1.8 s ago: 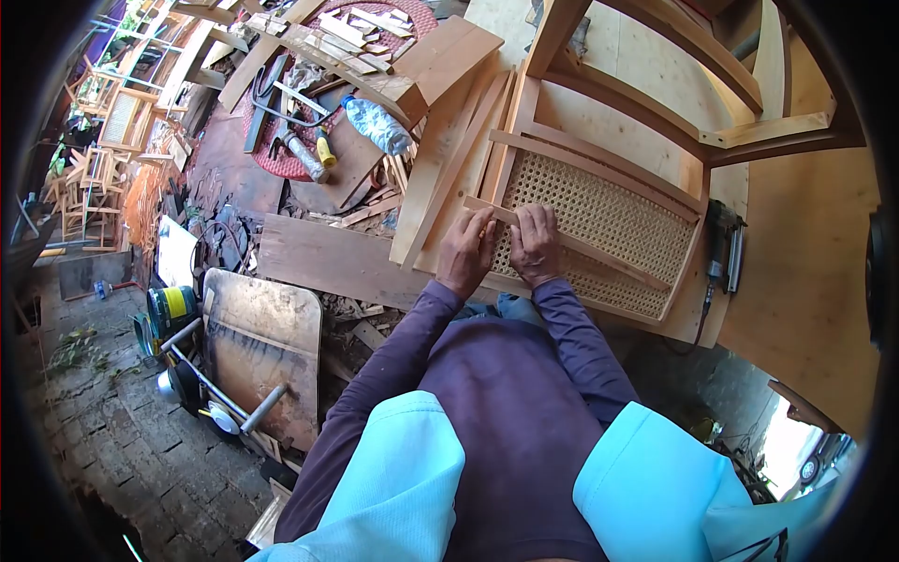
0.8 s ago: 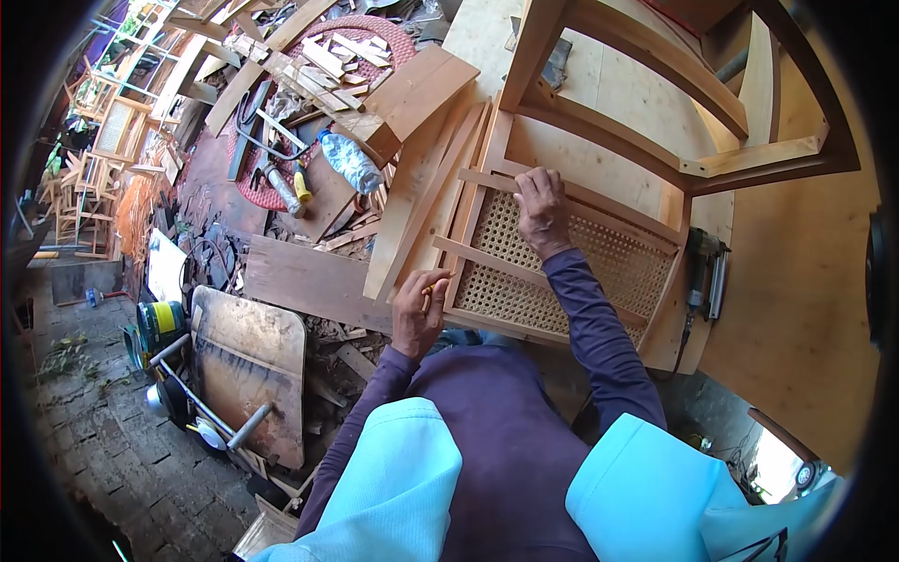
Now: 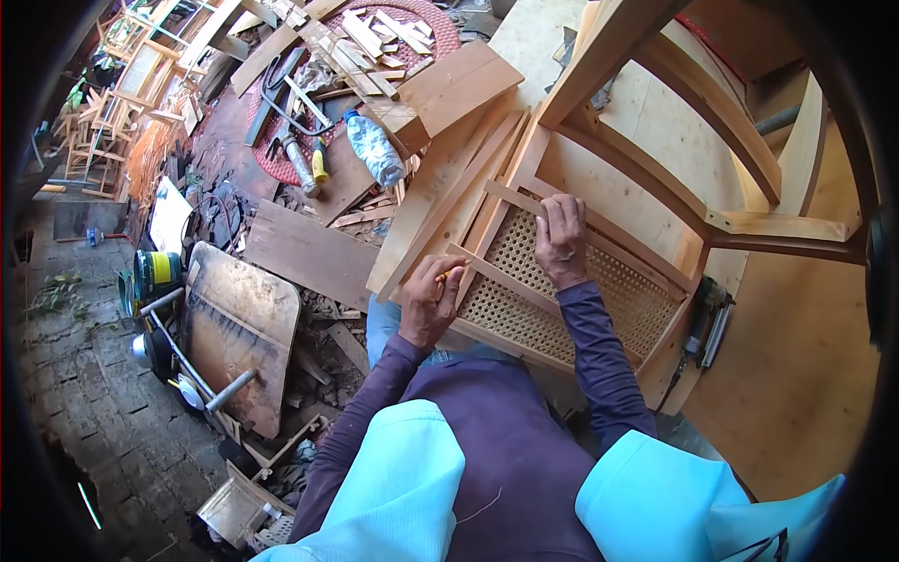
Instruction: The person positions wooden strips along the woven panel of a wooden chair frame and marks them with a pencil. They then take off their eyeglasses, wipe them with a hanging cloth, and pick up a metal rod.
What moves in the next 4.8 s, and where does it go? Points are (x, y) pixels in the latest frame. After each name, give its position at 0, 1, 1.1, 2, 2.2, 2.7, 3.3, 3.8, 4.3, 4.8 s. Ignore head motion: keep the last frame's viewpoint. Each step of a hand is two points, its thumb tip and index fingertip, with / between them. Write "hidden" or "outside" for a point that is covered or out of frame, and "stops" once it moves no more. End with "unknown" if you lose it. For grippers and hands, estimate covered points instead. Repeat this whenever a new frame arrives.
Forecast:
left hand: (460, 270)/(462, 261) (642, 275)/(651, 269) (643, 276)/(652, 270) (635, 280)/(644, 274) (632, 282)/(644, 275) (642, 280)/(642, 271) (639, 282)/(639, 269) (639, 282)/(639, 272) (638, 280)/(638, 270) (598, 219)/(599, 206)
right hand: (543, 218)/(544, 203) (534, 220)/(545, 205) (532, 218)/(545, 206) (526, 232)/(538, 212) (527, 226)/(536, 214) stops

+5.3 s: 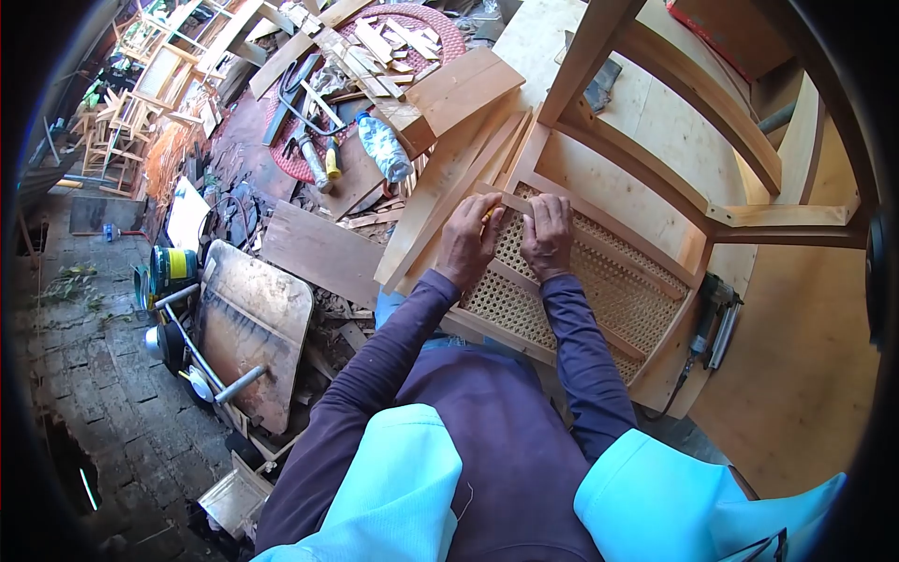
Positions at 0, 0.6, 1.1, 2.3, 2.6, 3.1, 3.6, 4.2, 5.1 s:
thin wooden strip: (582, 237) (585, 238) (584, 238) (589, 240) (589, 240) (582, 233) (565, 197) (451, 190) (403, 71)
yellow pencil: (490, 212) (499, 210) (497, 224) (541, 258) (580, 276) (580, 276) (580, 276) hidden hidden
left hand: (498, 209)/(498, 196) (507, 208)/(504, 196) (508, 226)/(509, 219) (537, 266)/(544, 259) (569, 269)/(577, 265) (435, 286)/(437, 275) (284, 234)/(284, 228) (387, 299)/(400, 272) (279, 111)/(277, 91)
right hand: (527, 216)/(532, 201) (526, 218)/(532, 201) (527, 217)/(532, 202) (569, 284)/(569, 267) (615, 279)/(627, 264) (553, 233)/(559, 206) (555, 204)/(545, 181) (431, 227)/(430, 183) (414, 93)/(415, 68)

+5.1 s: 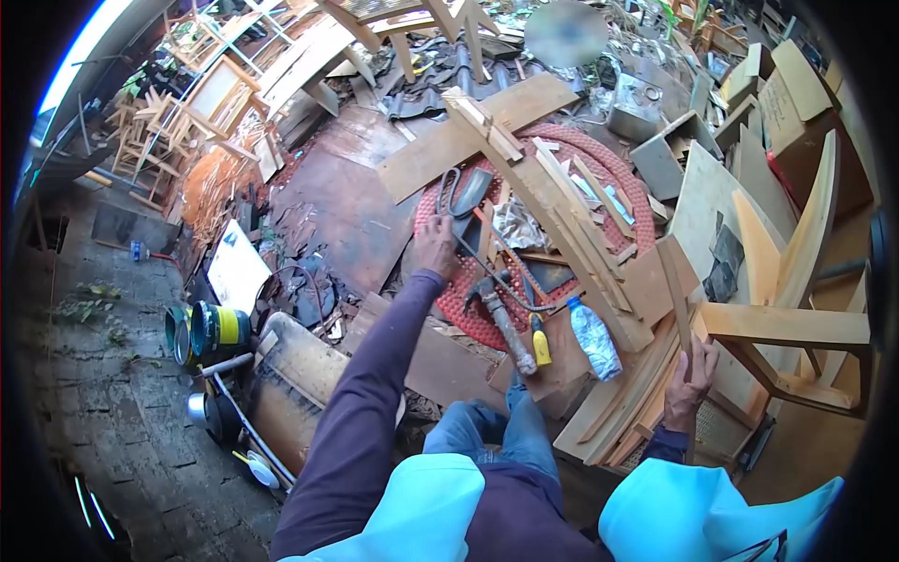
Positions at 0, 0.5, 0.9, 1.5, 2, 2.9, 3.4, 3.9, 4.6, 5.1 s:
thin wooden strip: (684, 330) (634, 293) (617, 287) (431, 343) (431, 343) (431, 343) (431, 343) (431, 343) hidden hidden
hacksaw with bent metal rod frame: (492, 256) (481, 244) (454, 225) (307, 359) (290, 380) (442, 251) (428, 267) stops
left hand: (450, 245)/(450, 218) (437, 206)/(447, 188) (389, 180)/(392, 175) (298, 388)/(304, 399) (328, 414)/(333, 418) (509, 312)/(502, 298) (194, 461)/(200, 425) unknown
right hand: (686, 354)/(694, 332) (629, 296)/(628, 267) (613, 290)/(614, 265) (491, 298)/(485, 281) (470, 260)/(467, 259) (565, 334)/(551, 325) (465, 348)/(454, 329) unknown

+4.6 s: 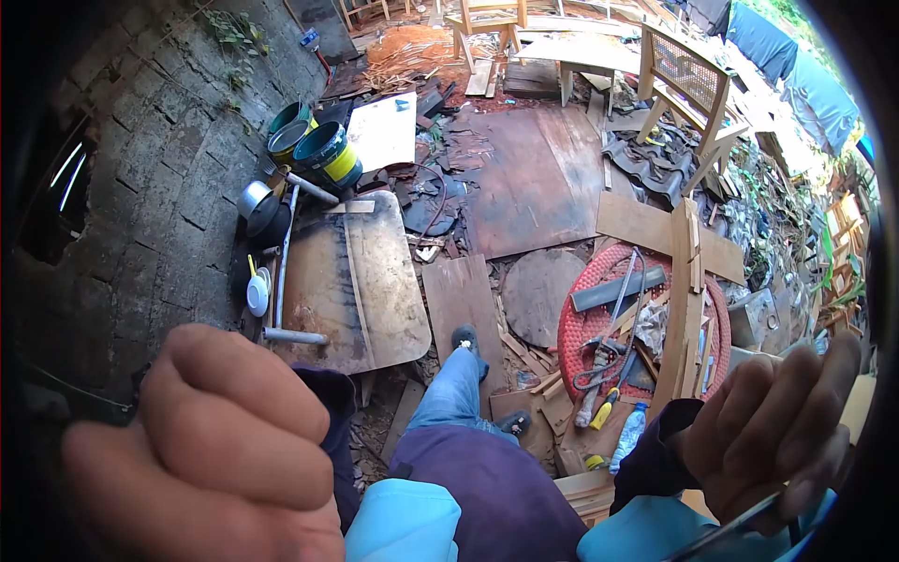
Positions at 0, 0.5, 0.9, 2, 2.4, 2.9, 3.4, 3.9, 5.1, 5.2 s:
dark-framed eyeglasses: (737, 525) (529, 316) (449, 347) (451, 320) (453, 329) (404, 336) (430, 333) (463, 364) (383, 456) (381, 463)
left hand: outside (457, 333)/(467, 332) (414, 380)/(435, 400) (401, 350)/(424, 374) (431, 347)/(438, 358) (387, 349)/(389, 350) (398, 330)/(403, 330) (430, 357)/(433, 358) (380, 473)/(368, 479) (373, 473)/(363, 480)
right hand: (748, 519)/(790, 486) (648, 327)/(658, 298) (667, 525)/(688, 517) (756, 444)/(767, 367) (591, 514)/(413, 365) (374, 313)/(263, 233) (514, 311)/(511, 245) (543, 318)/(547, 317) (67, 428)/(65, 428) unknown

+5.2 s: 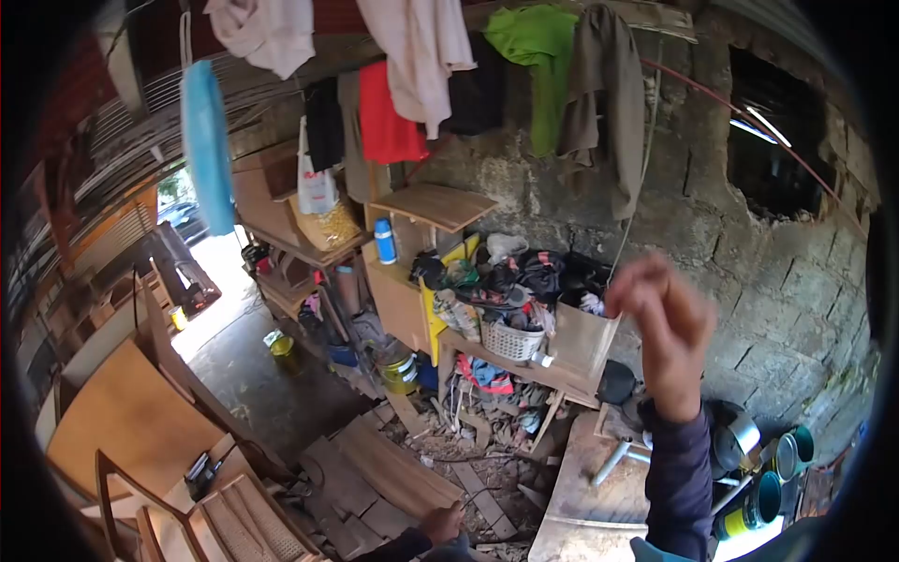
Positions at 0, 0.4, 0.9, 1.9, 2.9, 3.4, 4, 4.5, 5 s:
dark-framed eyeglasses: (462, 534) (443, 528) (432, 525) hidden (421, 495) (392, 498) (389, 518) (386, 539) (284, 524)
pale pink cloth: (419, 56) (420, 61) (537, 198) (576, 489) (398, 60) (436, 44) hidden hidden hidden
left hand: (458, 524)/(456, 513) (429, 523)/(423, 517) (417, 527)/(411, 524) (452, 517)/(453, 507) (411, 491)/(410, 485) (382, 499)/(382, 493) (398, 535)/(387, 527) (369, 561)/(368, 559) (272, 550)/(268, 545)
right hand: (628, 288)/(623, 299) (464, 32)/(460, 34) (701, 257)/(704, 210) (684, 500)/(646, 515) outside outside (441, 255)/(437, 236) (403, 508)/(403, 516) (285, 491)/(282, 495)

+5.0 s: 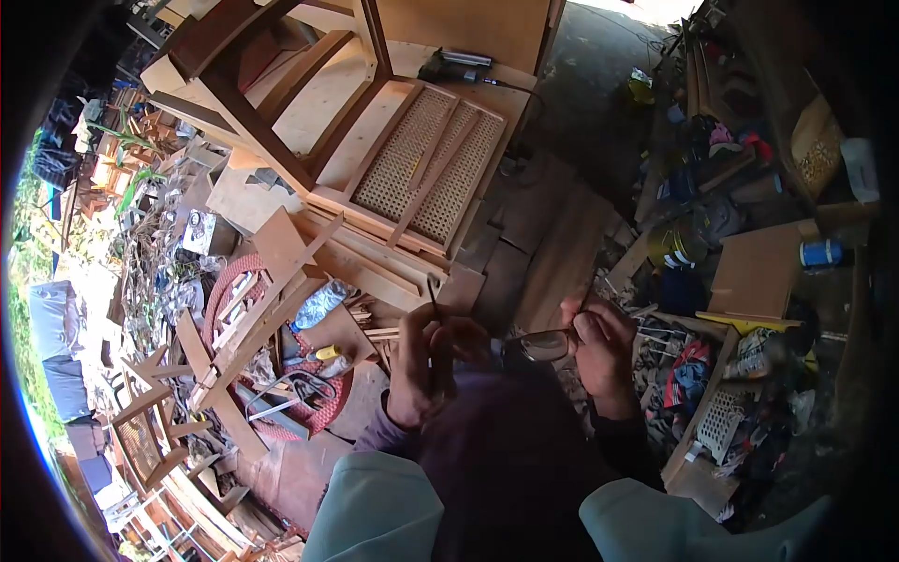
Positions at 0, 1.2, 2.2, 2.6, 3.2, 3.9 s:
thin wooden strip: (291, 273) (291, 273) (266, 301) (262, 309) (260, 298) (270, 302)
hacksaw with bent metal rod frame: (285, 398) (285, 398) (279, 400) (270, 412) (227, 416) (231, 359)
dark-framed eyeglasses: (513, 337) (215, 347) hidden hidden hidden hidden
left hand: (445, 330)/(448, 311) (190, 499)/(182, 432) (317, 375)/(303, 388) (291, 408)/(298, 416) (262, 426)/(263, 425) (255, 372)/(251, 372)
right hand: (579, 316)/(567, 307) (292, 262)/(287, 240) (246, 306)/(239, 309) (252, 327)/(240, 329) (239, 315)/(223, 317) (248, 324)/(240, 325)

